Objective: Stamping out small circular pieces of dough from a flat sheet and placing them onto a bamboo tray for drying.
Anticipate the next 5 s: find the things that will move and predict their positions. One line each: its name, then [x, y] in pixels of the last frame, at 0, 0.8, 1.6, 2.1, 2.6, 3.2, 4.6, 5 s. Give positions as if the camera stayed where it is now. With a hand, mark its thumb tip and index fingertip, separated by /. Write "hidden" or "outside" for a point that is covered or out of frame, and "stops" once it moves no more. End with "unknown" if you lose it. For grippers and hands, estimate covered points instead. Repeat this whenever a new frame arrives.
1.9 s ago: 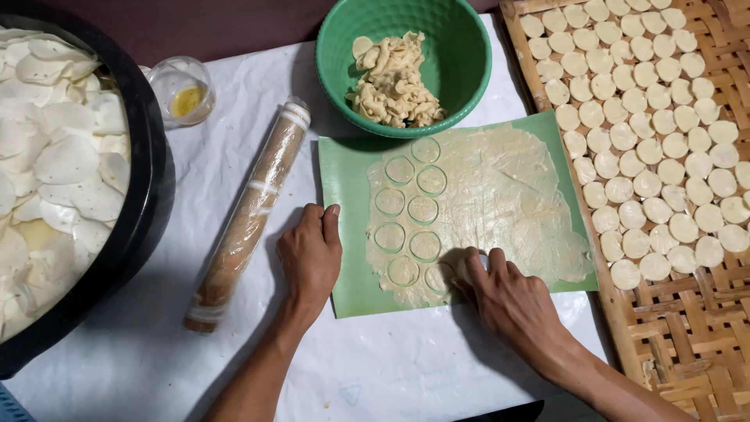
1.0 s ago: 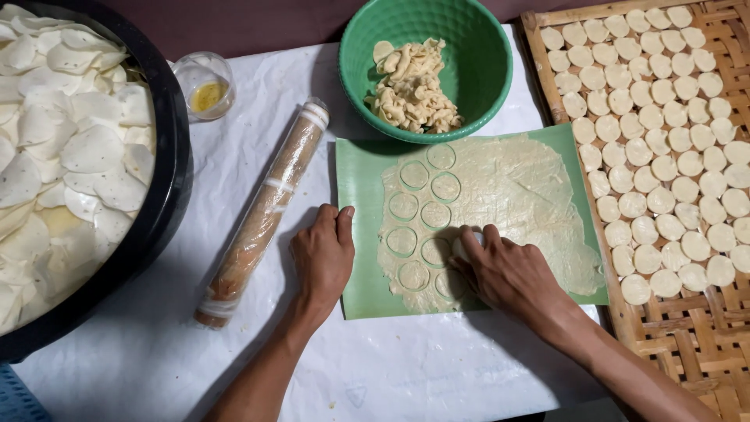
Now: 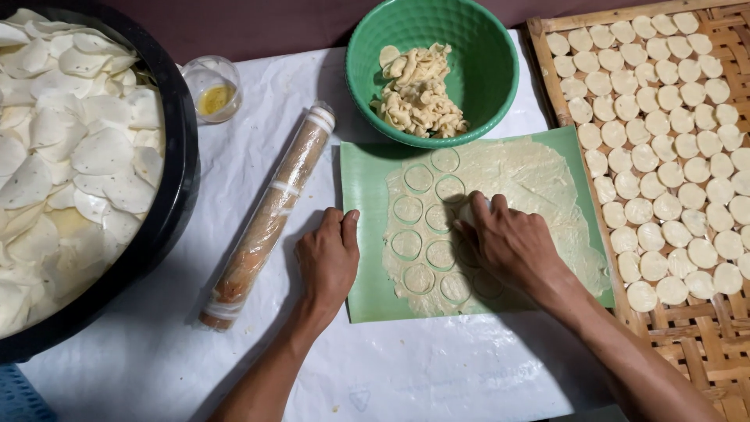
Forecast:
small white round cutter: [471, 215] [473, 217] [477, 156] [473, 157] [477, 155] [478, 184] [522, 292] [520, 294]
right hand: [488, 223]/[479, 207] [485, 229]/[476, 204] [483, 173]/[490, 142] [491, 167]/[485, 150] [483, 165]/[492, 149] [496, 193]/[489, 171] [513, 304]/[534, 275] [511, 304]/[533, 275]

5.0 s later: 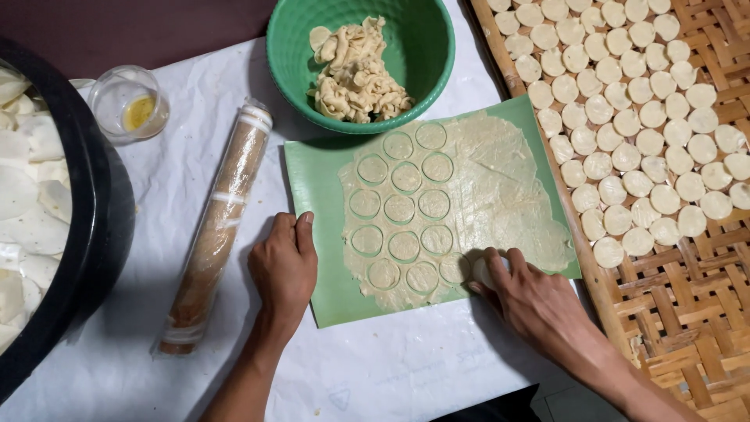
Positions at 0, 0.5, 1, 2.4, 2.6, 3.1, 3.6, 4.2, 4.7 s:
small white round cutter: [487, 271] [489, 268] [473, 236] hidden hidden [470, 213] [465, 210] [464, 206] [463, 176]
right hand: [479, 283]/[499, 250] [483, 278]/[505, 249] [479, 248]/[481, 222] [259, 389]/[233, 311] [365, 324]/[322, 278] [479, 235]/[475, 201] [461, 219]/[476, 200] [464, 216]/[471, 194] [480, 181]/[466, 165]

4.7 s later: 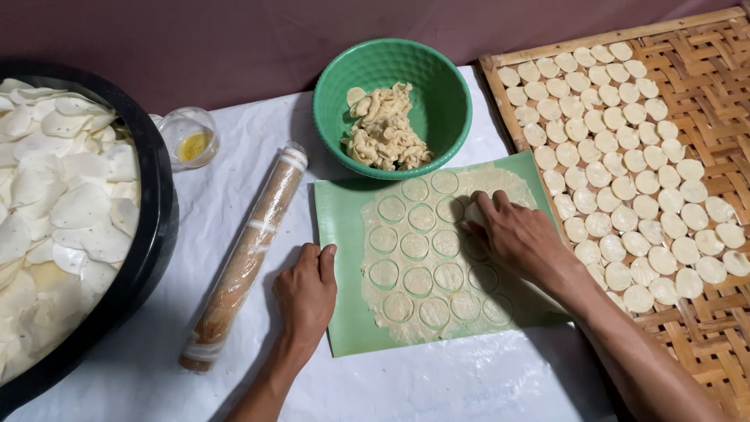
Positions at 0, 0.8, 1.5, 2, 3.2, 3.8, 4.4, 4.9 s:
green plastic mat with rolled dough: [438, 253] [439, 261] [425, 268] [423, 272] [357, 260] stops
small white round cutter: [475, 213] [498, 205] [462, 203] [463, 207] [446, 319] [444, 318] [444, 286] [435, 288]
left hand: [329, 249]/[322, 268] [332, 251]/[319, 271] [313, 250]/[306, 268] [312, 251]/[305, 268] [237, 233]/[233, 255] [239, 234]/[235, 253] [240, 233]/[242, 253] [242, 233]/[242, 254]
right hand: [491, 218]/[478, 204] [499, 207]/[510, 204] [465, 212]/[472, 196] [478, 215]/[474, 202] [456, 329]/[452, 296] [441, 327]/[450, 293] [452, 297]/[453, 275] [445, 297]/[441, 272]

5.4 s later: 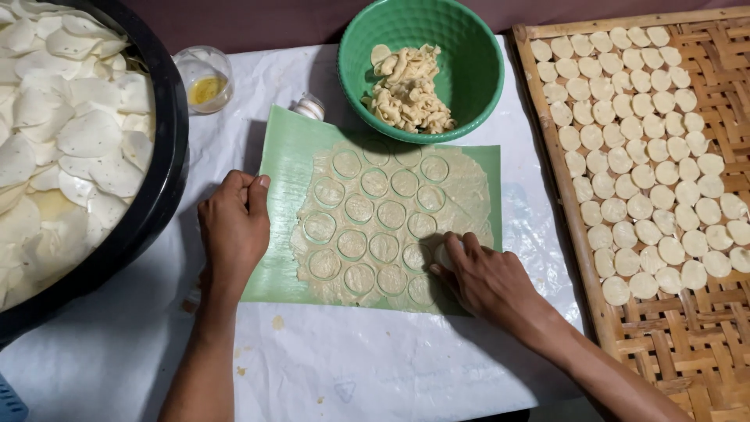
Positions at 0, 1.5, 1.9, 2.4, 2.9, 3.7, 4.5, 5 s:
small white round cutter: [445, 254] [488, 208] [494, 280] [483, 269] [481, 261] [472, 189] [459, 186] [460, 185]
right hand: [454, 267]/[452, 242] [487, 217]/[499, 197] [484, 297]/[498, 260] [470, 281]/[496, 249] [484, 274]/[492, 251] [481, 205]/[477, 173] [465, 194]/[466, 176] [463, 194]/[466, 176]

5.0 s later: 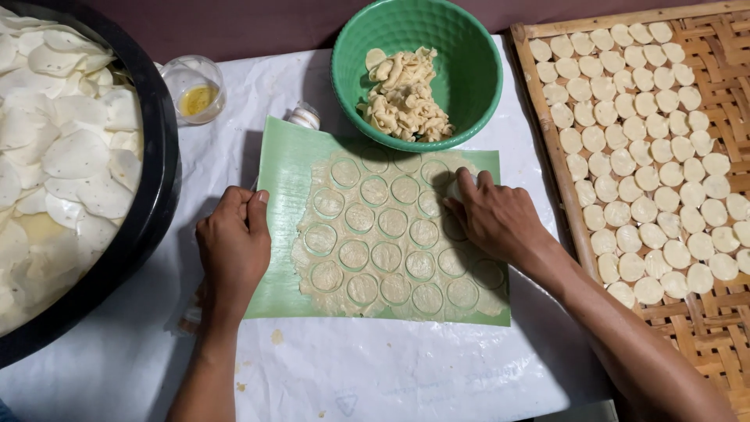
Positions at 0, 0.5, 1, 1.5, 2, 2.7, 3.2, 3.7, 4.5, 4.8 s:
green plastic mat with rolled dough: [380, 227] [381, 228] [381, 224] [381, 225] [383, 226] [422, 212] [430, 171] [499, 65] [571, 124] [557, 130]
small white round cutter: [459, 190] [513, 150] [498, 267] [489, 267] [490, 268] [543, 145] [534, 91] hidden hidden hidden
small round dough disc: [456, 227] [456, 227] [456, 227] [456, 227] [456, 227] [456, 227] [507, 222] [567, 164] [638, 210] [630, 209]
small round dough disc: [424, 232] [424, 232] [424, 232] [424, 232] [424, 232] [424, 232] [455, 226] [505, 154] [566, 197] [555, 203]
left hand: [261, 194]/[257, 215] [261, 194]/[259, 215] [259, 196]/[255, 215] [261, 197]/[258, 215] [264, 195]/[262, 215] [327, 189]/[327, 169] [290, 152]/[295, 119] [340, 41]/outside [491, 119]/[513, 115] [476, 134]/[496, 132]
right hand: [463, 199]/[466, 179] [505, 146]/[521, 137] [490, 288]/[516, 257] [484, 281]/[508, 260] [497, 281]/[498, 258] [530, 155]/[543, 133] [612, 173]/[583, 175] [647, 189]/[595, 164] [703, 204]/[721, 186] [675, 206]/[691, 195]

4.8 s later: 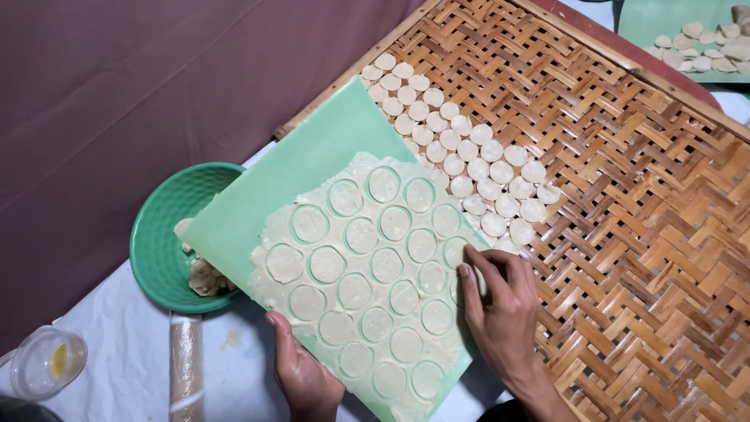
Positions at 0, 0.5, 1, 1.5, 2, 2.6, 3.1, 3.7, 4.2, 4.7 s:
green plastic mat with rolled dough: [346, 249] [358, 261] [367, 261] [387, 260] [396, 262] [402, 262] [404, 266] [405, 265] stops
small round dough disc: [456, 252] [464, 261] [470, 268] [529, 216] [547, 185] [556, 181] [556, 181] [556, 181] hidden hidden
small round dough disc: [422, 245] [429, 255] [436, 262] [444, 256] [448, 259] [458, 257] [454, 257] [457, 257] [525, 172] [538, 163]
left hand: [270, 319]/[301, 281] [286, 322]/[313, 288] [295, 320]/[321, 291] [312, 302]/[337, 278] [316, 295]/[342, 274] [324, 293]/[350, 271] stops
right hand: [462, 268]/[468, 248] [472, 265]/[485, 247] [476, 268]/[481, 265] [540, 217]/[541, 212] [552, 180]/[554, 181] [469, 261]/[468, 250] [463, 258]/[470, 250] [464, 259]/[468, 256] [539, 164]/[543, 169] [548, 157]/[549, 151]

